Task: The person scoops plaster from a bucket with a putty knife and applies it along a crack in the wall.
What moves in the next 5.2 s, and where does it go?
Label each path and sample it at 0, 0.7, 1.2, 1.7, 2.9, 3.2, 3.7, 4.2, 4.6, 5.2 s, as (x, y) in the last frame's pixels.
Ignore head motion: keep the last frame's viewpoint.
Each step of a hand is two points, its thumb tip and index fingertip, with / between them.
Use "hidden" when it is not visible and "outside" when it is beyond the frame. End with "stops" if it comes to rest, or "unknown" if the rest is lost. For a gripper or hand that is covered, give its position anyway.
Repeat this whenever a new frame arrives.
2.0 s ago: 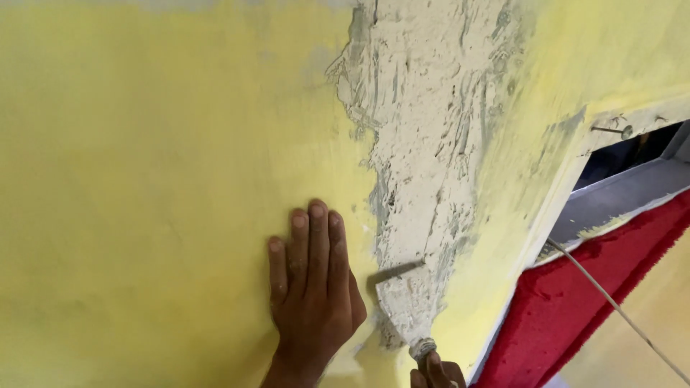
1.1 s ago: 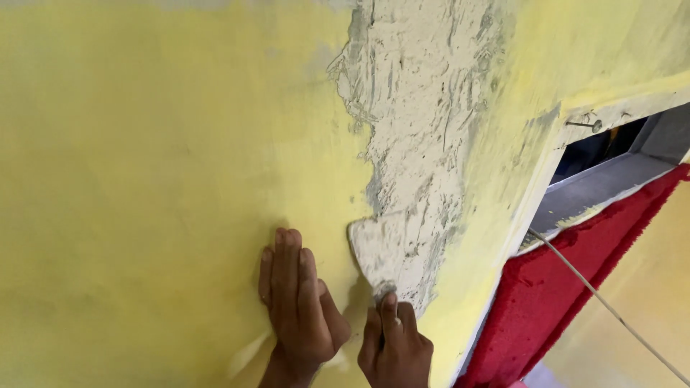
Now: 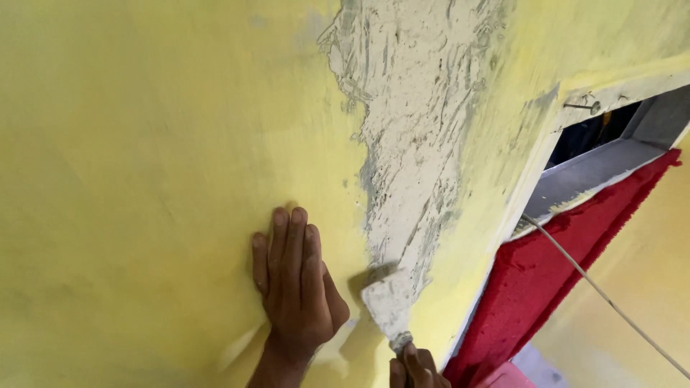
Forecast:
putty knife with dark handle: (398, 336) (402, 363) outside outside outside outside outside outside outside outside
left hand: (315, 259)/(306, 224) (355, 327)/(340, 295) outside outside outside outside outside outside outside outside
right hand: (407, 350)/(417, 341) (401, 387)/(409, 369) outside outside outside outside outside outside outside outside

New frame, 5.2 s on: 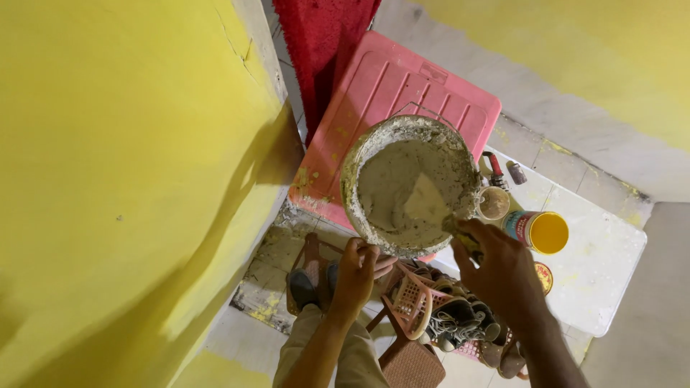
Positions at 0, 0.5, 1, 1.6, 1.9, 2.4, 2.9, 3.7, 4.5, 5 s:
putty knife with dark handle: (446, 221) (442, 202) (388, 208) (436, 198) (417, 186) (419, 196) (423, 198) (401, 191) (433, 196) (430, 225)
left hand: (374, 248)/(375, 246) (374, 250)/(372, 246) (368, 250)/(353, 225) (374, 249)/(361, 240) (375, 242)/(337, 207) (387, 243)/(353, 169) (390, 241)/(355, 168) (375, 236)/(348, 176) (374, 258)/(332, 185) (354, 275)/(313, 213)
right hand: (454, 245)/(455, 225) (466, 207)/(461, 199) (392, 223)/(394, 215) (411, 207)/(411, 195) (431, 192)/(428, 182) (428, 206)/(426, 197) (409, 199)/(404, 183) (409, 203)/(402, 177) (452, 194)/(449, 195) (446, 240)/(441, 241)

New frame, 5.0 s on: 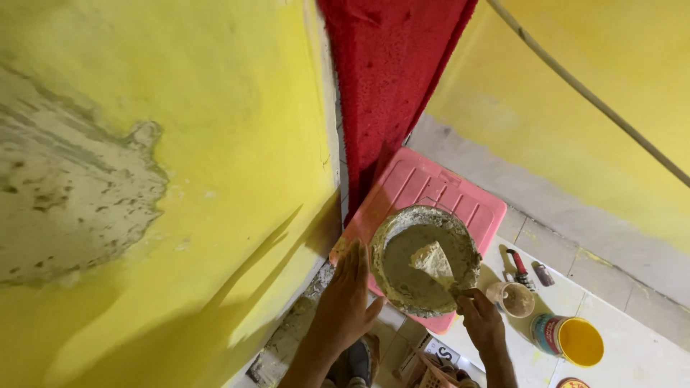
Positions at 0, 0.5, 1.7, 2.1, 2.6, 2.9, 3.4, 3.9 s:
putty knife with dark handle: (451, 283) (465, 304) (470, 307) (496, 301) (173, 57) hidden hidden hidden
left hand: (384, 300)/(361, 246) (373, 334)/(341, 279) (361, 333)/(328, 274) (329, 347)/(296, 273) unknown
right hand: (464, 298)/(460, 300) (474, 318)/(468, 319) (485, 320)/(472, 332) (520, 326)/(500, 328) (322, 205)/(255, 174) unknown

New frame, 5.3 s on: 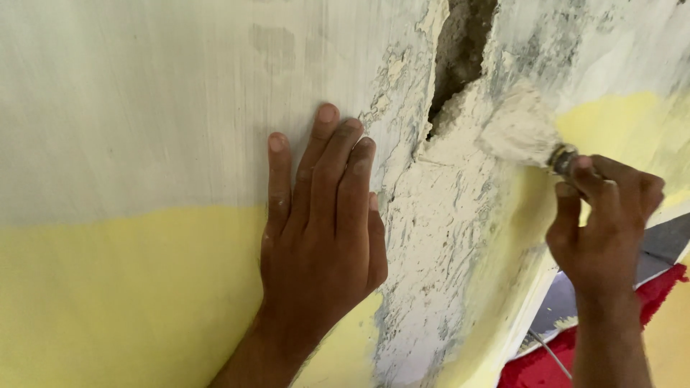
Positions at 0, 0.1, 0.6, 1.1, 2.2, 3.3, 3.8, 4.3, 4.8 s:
putty knife with dark handle: (556, 156) (572, 165) (505, 156) (565, 185) (489, 227) (508, 296) (553, 239) (483, 248) (588, 237)
right hand: (565, 183)/(571, 176) (584, 192)/(590, 184) (518, 182)/(522, 168) (556, 218)/(581, 208) (508, 235)/(516, 228) (530, 295)/(539, 299) (567, 244)/(577, 244) (502, 253)/(513, 247) (565, 265)/(588, 261)

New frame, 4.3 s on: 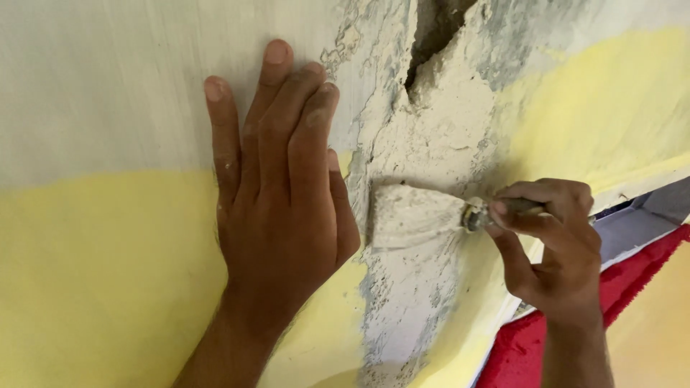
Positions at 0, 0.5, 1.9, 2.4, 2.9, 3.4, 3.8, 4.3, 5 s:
putty knife with dark handle: (469, 214) (584, 203) (432, 241) (476, 257) (419, 288) (523, 288) (457, 251) (423, 327) (465, 306)
left hand: (312, 143)/(326, 92) (316, 146)/(327, 89) (320, 158)/(326, 106) (303, 163)/(304, 121) (220, 253)/(239, 148) (324, 252)/(327, 181) (332, 253)/(335, 184) (333, 249)/(332, 182) (351, 306)/(353, 250)
right hand: (490, 220)/(502, 213) (556, 232)/(582, 228) (417, 278)/(440, 265) (471, 299)/(499, 289) (421, 316)/(439, 291) (514, 326)/(528, 308) (450, 283)/(473, 274) (422, 352)/(433, 347) (459, 345)/(484, 334)

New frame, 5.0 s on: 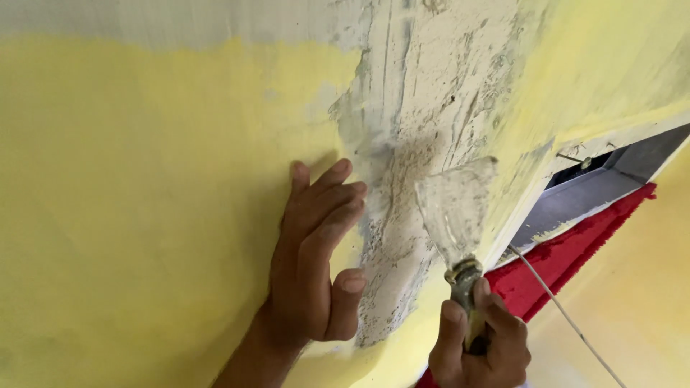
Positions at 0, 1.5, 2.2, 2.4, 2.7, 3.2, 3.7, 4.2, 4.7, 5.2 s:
putty knife with dark handle: (463, 266) (470, 215) (466, 225) (490, 219) (551, 216) (457, 243) (404, 309) (466, 276) (402, 345) (458, 238)
left hand: (354, 264)/(356, 204) (335, 289)/(344, 226) (332, 289)/(340, 227) (331, 292)/(340, 230) (332, 289)/(344, 229) (332, 293)/(342, 232) (331, 310)/(339, 250) (344, 311)/(347, 263) (343, 316)/(346, 268) (337, 326)/(335, 278)
right hand: (454, 304)/(480, 293) (491, 228)/(506, 200) (491, 239)/(509, 213) (504, 236)/(516, 212) (549, 234)/(572, 215) (451, 268)/(477, 252) (399, 332)/(423, 316) (460, 306)/(475, 295) (402, 368)/(416, 356) (447, 269)/(478, 263)

